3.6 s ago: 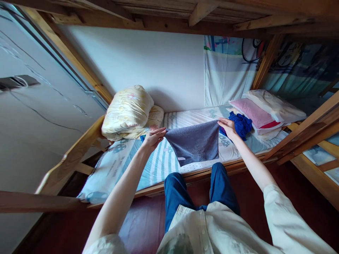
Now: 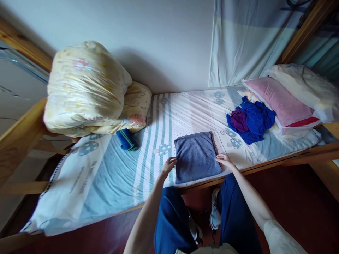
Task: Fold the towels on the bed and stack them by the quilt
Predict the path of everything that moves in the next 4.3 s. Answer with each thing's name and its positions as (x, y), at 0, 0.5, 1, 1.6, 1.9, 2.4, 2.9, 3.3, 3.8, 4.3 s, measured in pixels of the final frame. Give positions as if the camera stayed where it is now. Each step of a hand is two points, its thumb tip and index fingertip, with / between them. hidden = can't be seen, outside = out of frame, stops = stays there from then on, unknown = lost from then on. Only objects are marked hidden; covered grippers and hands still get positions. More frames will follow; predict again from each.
left hand: (178, 160)/(176, 158) (177, 139)/(177, 139) (175, 138)/(176, 137) (176, 139)/(174, 136) (176, 164)/(173, 162) (179, 174)/(176, 171) (178, 180)/(173, 176) (179, 162)/(173, 158) (185, 143)/(180, 136) (191, 144)/(187, 137)
right hand: (215, 159)/(216, 157) (208, 138)/(207, 135) (210, 134)/(209, 131) (208, 133)/(209, 129) (215, 153)/(216, 149) (218, 166)/(221, 161) (219, 169)/(223, 164) (216, 154)/(218, 150) (203, 138)/(205, 132) (199, 145)/(200, 137)

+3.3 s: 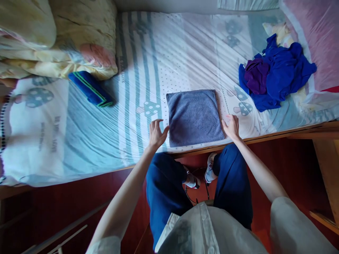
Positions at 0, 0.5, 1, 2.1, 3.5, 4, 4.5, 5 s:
left hand: (172, 126)/(165, 120) (180, 103)/(173, 93) (188, 105)/(183, 95) (180, 117)/(176, 107) (175, 146)/(174, 139) (172, 139)/(170, 138) (171, 144)/(173, 142) (172, 142)/(172, 139)
right hand: (219, 120)/(222, 116) (204, 99)/(207, 90) (199, 107)/(201, 96) (211, 132)/(213, 122) (225, 138)/(224, 132) (222, 135)/(222, 134) (223, 138)/(221, 138) (221, 136)/(220, 134)

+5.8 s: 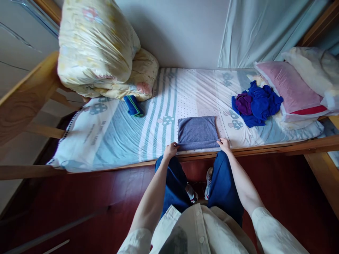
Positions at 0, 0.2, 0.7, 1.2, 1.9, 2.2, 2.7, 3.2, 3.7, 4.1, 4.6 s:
left hand: (178, 146)/(178, 145) (177, 147)/(178, 146) (177, 146)/(178, 146) (178, 145)/(179, 141) (180, 149)/(184, 142) (179, 150)/(184, 143) (178, 154)/(182, 148) (177, 147)/(179, 144) (176, 147)/(176, 145) stops
right hand: (217, 140)/(217, 141) (217, 141)/(219, 144) (216, 141)/(218, 144) (218, 141)/(215, 138) (215, 147)/(210, 140) (217, 145)/(210, 140) (218, 149)/(213, 145) (216, 143)/(215, 141) (216, 141)/(216, 141) unknown

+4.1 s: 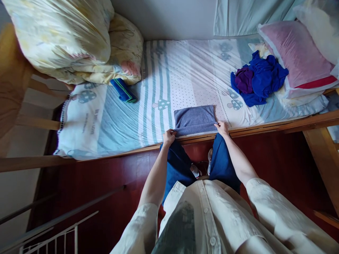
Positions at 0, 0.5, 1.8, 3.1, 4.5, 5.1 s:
left hand: (175, 132)/(175, 131) (175, 132)/(175, 131) (178, 135)/(182, 126) (175, 129)/(174, 128) (174, 131)/(174, 130) (184, 136)/(184, 126)

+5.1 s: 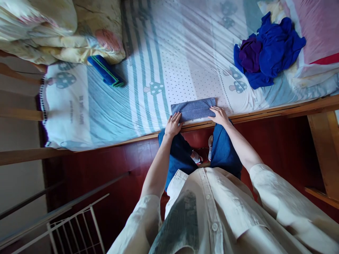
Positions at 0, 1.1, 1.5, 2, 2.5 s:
left hand: (182, 123)/(182, 112) (171, 116)/(170, 113) (171, 116)/(171, 115) (171, 116)/(167, 113) (184, 118)/(186, 120)
right hand: (208, 116)/(207, 108) (213, 108)/(214, 104) (213, 109)/(214, 109) (213, 108)/(214, 107) (215, 110)/(211, 107)

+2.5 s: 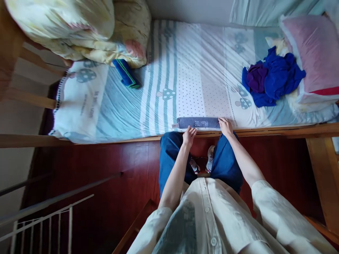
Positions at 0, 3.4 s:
gray-blue towel: (199, 123) (101, 52)
left hand: (191, 126)/(191, 128) (124, 74)/(115, 67)
right hand: (220, 122)/(217, 119) (80, 43)/(89, 33)

